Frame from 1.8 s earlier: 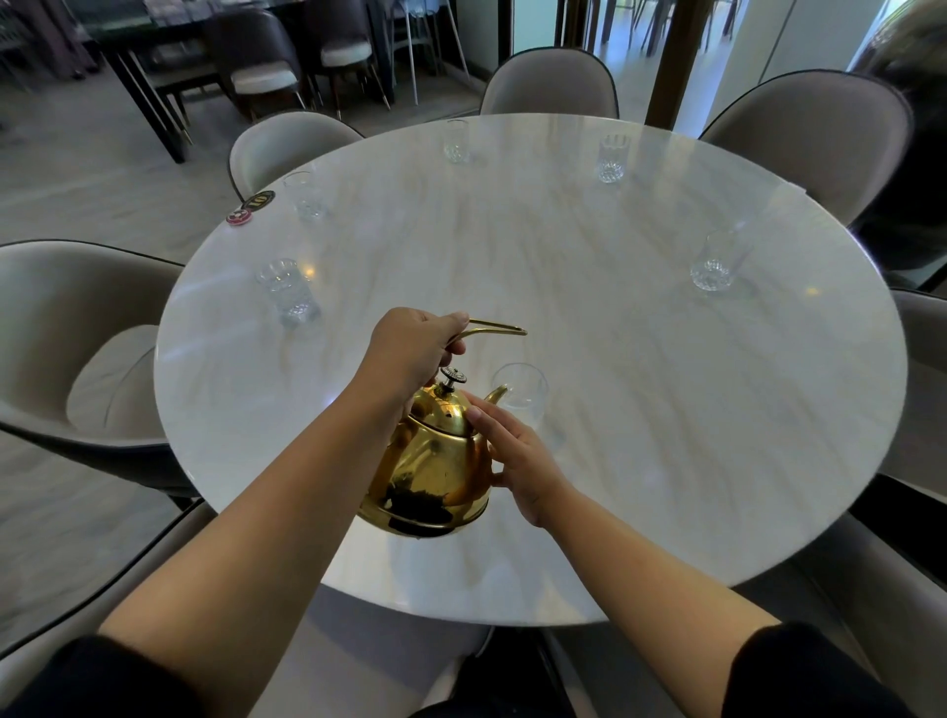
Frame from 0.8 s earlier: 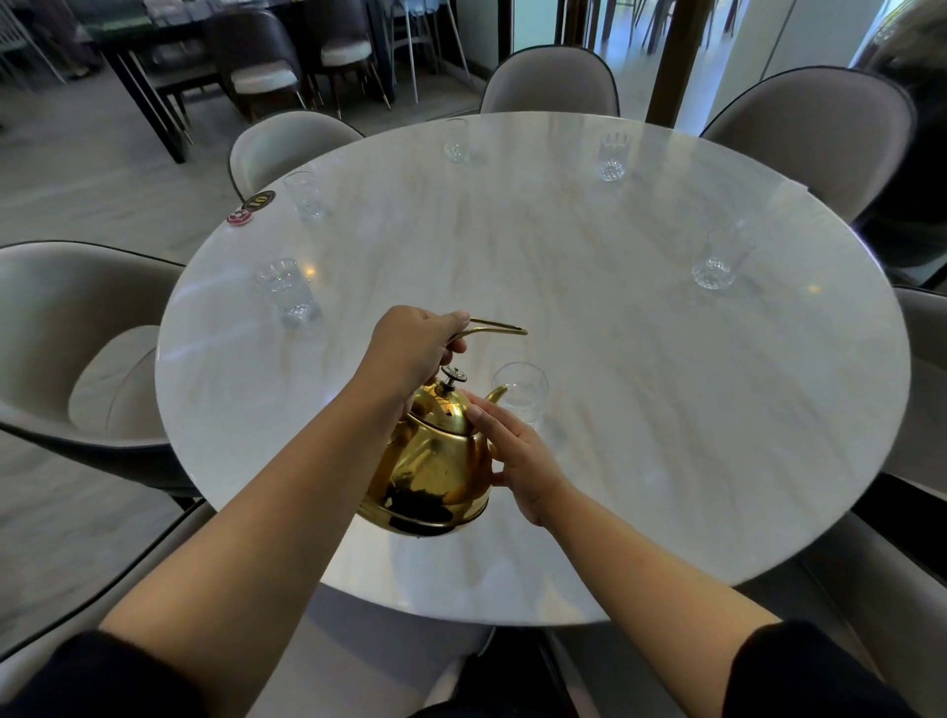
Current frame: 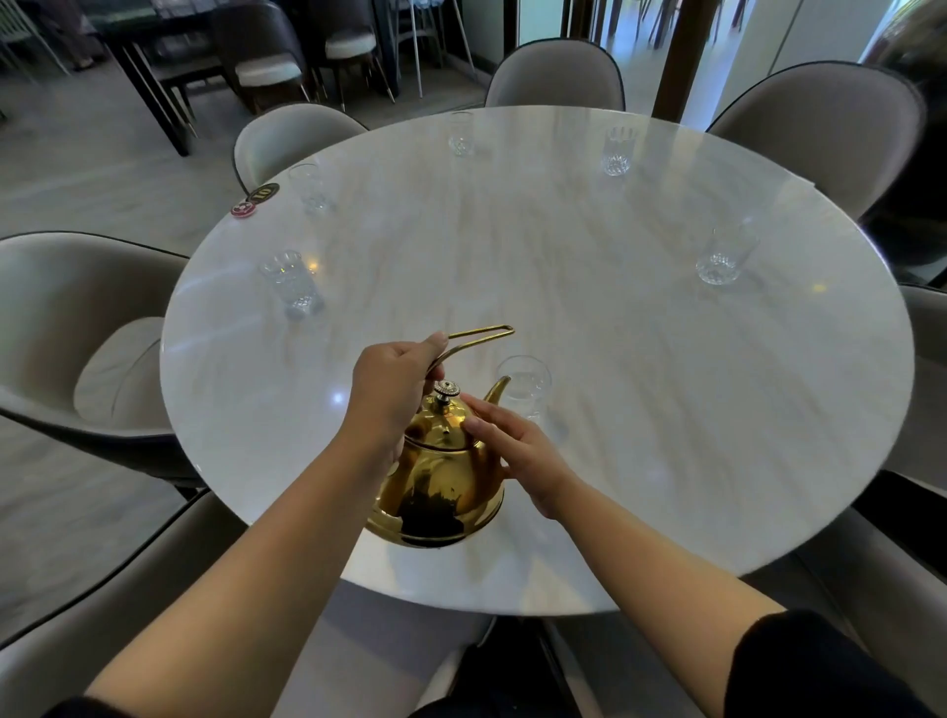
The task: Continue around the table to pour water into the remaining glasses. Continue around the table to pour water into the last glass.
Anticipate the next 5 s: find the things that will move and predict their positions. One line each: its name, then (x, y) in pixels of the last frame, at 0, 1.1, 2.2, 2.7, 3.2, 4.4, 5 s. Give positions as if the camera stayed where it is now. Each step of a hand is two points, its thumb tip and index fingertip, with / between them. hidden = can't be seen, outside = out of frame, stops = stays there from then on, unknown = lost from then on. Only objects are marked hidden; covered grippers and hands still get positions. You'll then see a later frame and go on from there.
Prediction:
gold metal kettle: (438, 468) outside outside outside outside outside outside
left hand: (440, 327)/(445, 375) (459, 609)/outside unknown
right hand: (464, 421)/(453, 397) (538, 666)/(536, 577) outside outside outside outside outside

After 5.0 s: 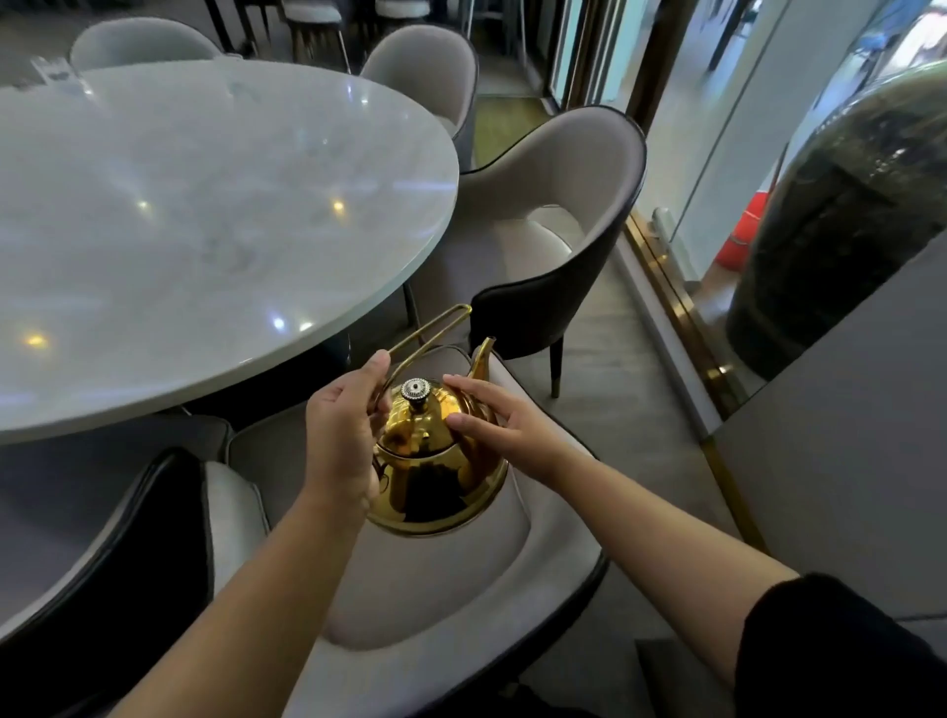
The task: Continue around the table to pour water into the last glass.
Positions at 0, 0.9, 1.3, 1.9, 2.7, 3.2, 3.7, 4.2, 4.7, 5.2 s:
gold metal kettle: (431, 457) (463, 389) (472, 363) (511, 248) (401, 203) (316, 184) (249, 180) (224, 185) (220, 179) (217, 177)
left hand: (383, 357)/(390, 417) (390, 319)/(431, 349) (398, 293)/(443, 320) (447, 201)/(490, 208) (329, 153)/(367, 160) (226, 120)/(264, 128) (147, 92)/(182, 106) (130, 88)/(161, 101) stops
right hand: (448, 419)/(443, 378) (450, 362)/(408, 346) (452, 340)/(411, 328) (484, 237)/(443, 240) (377, 193)/(341, 201) (288, 172)/(254, 187) (223, 159)/(192, 181) (201, 171)/(177, 182) (196, 152)/(173, 174) (196, 147)/(175, 170)

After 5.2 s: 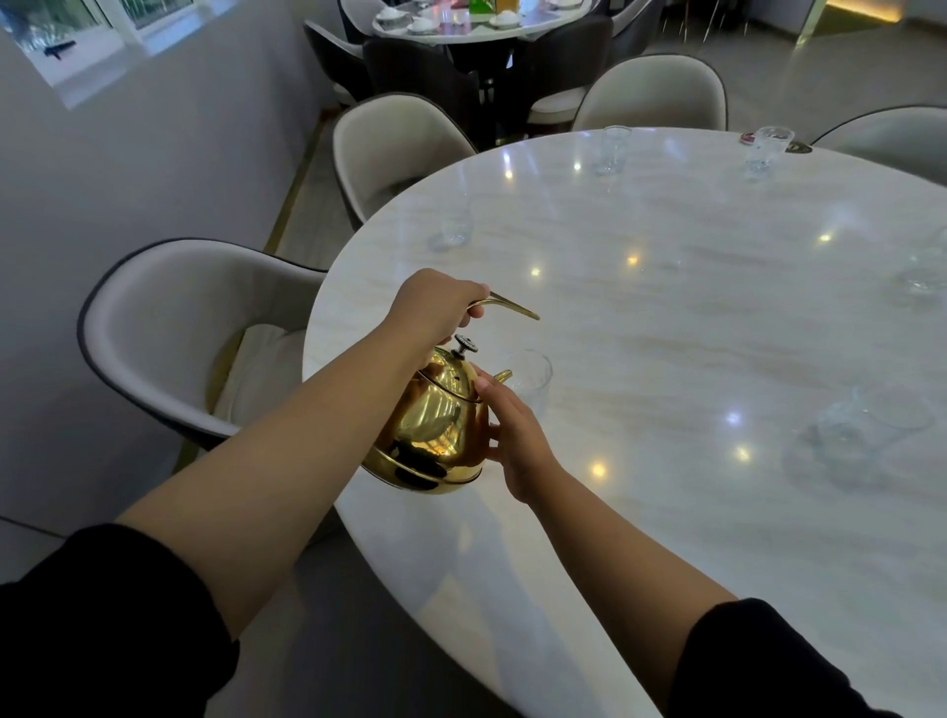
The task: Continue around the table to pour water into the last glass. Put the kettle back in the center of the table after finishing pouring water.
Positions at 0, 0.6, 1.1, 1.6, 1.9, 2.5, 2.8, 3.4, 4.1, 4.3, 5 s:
gold metal kettle: (432, 420) (431, 415) (429, 412) (431, 412) (431, 411) (431, 427) (433, 456) (447, 665) outside hidden hidden
left hand: (484, 286)/(480, 317) (485, 283)/(481, 312) (486, 280)/(482, 308) (489, 280)/(485, 308) (491, 281)/(488, 307) (474, 292)/(471, 321) (416, 330)/(423, 372) (410, 514)/(401, 599) outside unknown
right hand: (473, 377)/(460, 366) (469, 371)/(458, 362) (467, 369)/(457, 360) (469, 371)/(458, 360) (471, 372)/(458, 362) (465, 383)/(459, 368) (454, 411)/(457, 381) (484, 607)/(498, 540) outside unknown

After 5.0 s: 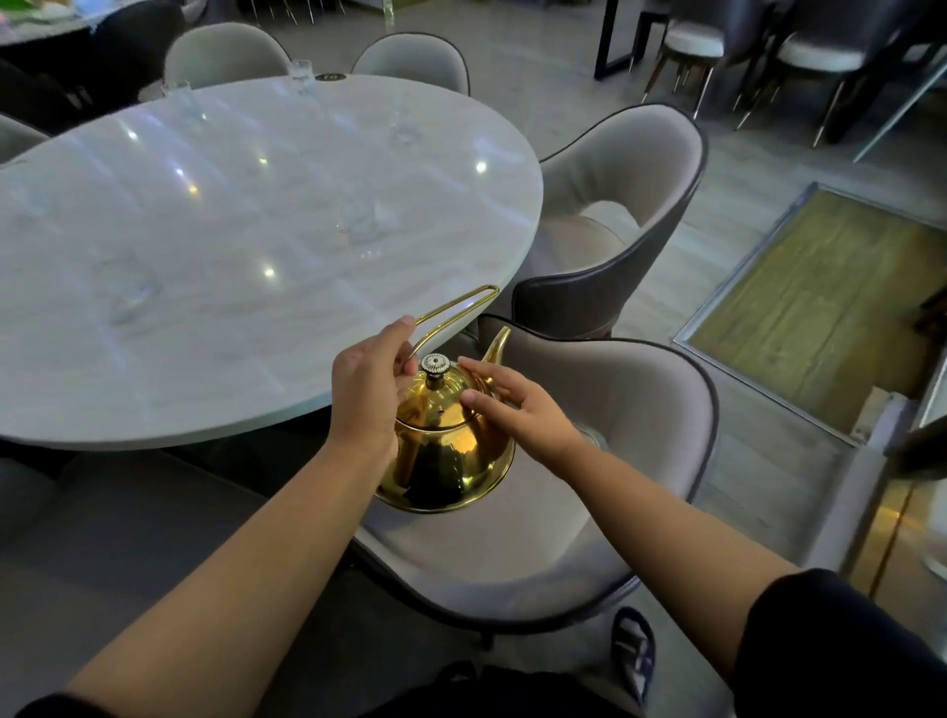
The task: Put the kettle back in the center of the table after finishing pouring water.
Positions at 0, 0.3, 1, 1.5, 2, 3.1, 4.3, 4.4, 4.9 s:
gold metal kettle: (441, 438) (553, 400) (654, 323) (650, 238) (608, 209) (462, 176) (383, 165) stops
left hand: (404, 317)/(415, 367) (506, 288)/(529, 329) (616, 235)/(643, 258) (600, 174)/(634, 186) (565, 150)/(597, 158) (404, 125)/(439, 112) (325, 89)/(349, 94) stops
right hand: (461, 396)/(457, 362) (553, 361)/(533, 332) (638, 296)/(610, 279) (632, 218)/(599, 212) (578, 197)/(547, 201) (431, 165)/(407, 181) (360, 152)/(349, 163) (360, 151)/(348, 165) (360, 148)/(357, 154)

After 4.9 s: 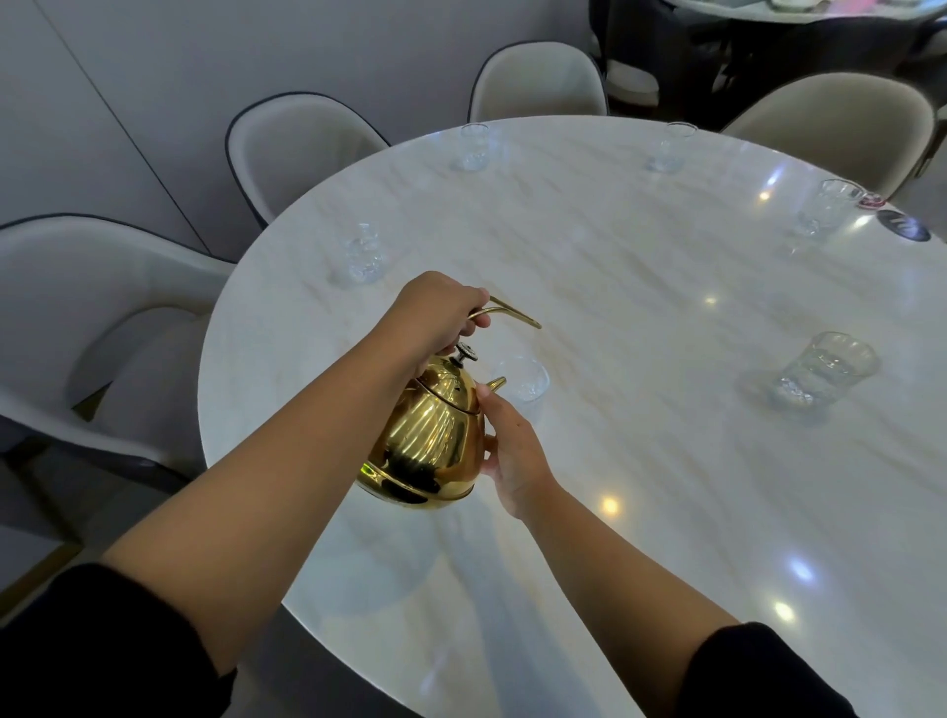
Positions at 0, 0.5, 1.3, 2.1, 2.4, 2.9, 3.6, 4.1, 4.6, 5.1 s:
gold metal kettle: (428, 432) (433, 430) (433, 424) (433, 422) (433, 425) (429, 454) (415, 604) outside outside outside
left hand: (481, 296)/(484, 324) (492, 291)/(494, 321) (495, 286)/(498, 317) (494, 285)/(497, 316) (494, 286)/(497, 318) (449, 310)/(454, 347) (356, 482)/(354, 562) outside outside unknown
right hand: (476, 382)/(456, 384) (477, 380)/(464, 386) (478, 378)/(462, 385) (480, 379)/(470, 387) (480, 380)/(472, 384) (466, 399)/(451, 390) (444, 530)/(450, 485) outside outside outside

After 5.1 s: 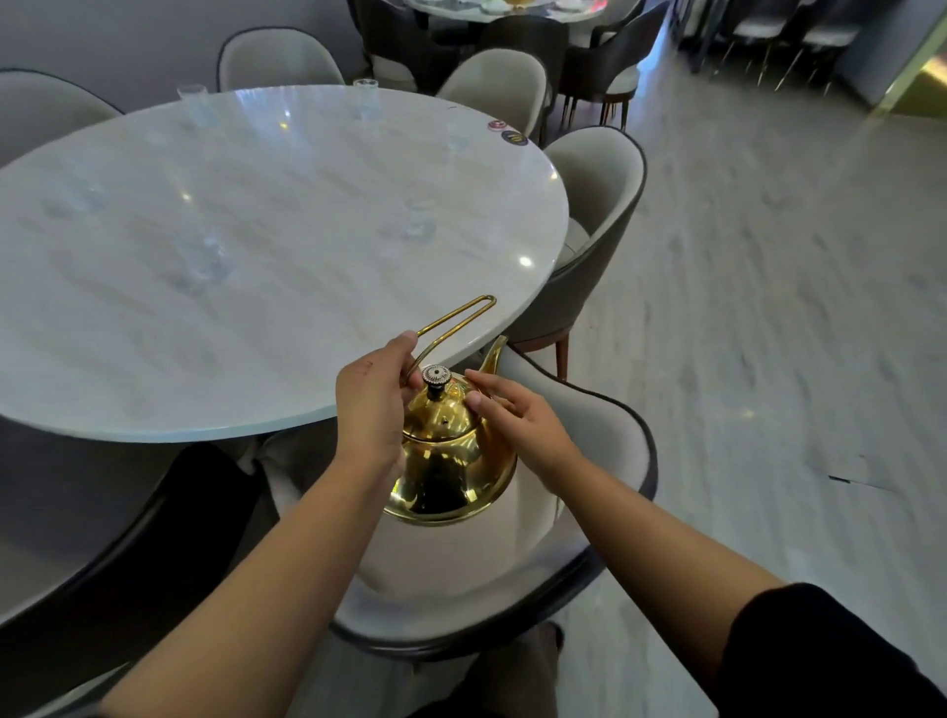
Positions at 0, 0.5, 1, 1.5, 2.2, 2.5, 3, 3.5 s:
gold metal kettle: (445, 450) (543, 344) (586, 272) (590, 233) (439, 143) (381, 129) (316, 132) (296, 138)
left hand: (412, 330)/(420, 376) (506, 249)/(538, 277) (545, 191)/(579, 207) (550, 167)/(581, 175) (388, 73)/(425, 74) (329, 69)/(355, 75) (270, 89)/(291, 97) (255, 94)/(280, 96)
right hand: (465, 399)/(461, 376) (537, 310)/(521, 295) (565, 244)/(539, 241) (560, 216)/(534, 216) (413, 130)/(391, 131) (360, 112)/(341, 116) (293, 119)/(282, 122) (274, 127)/(266, 129)

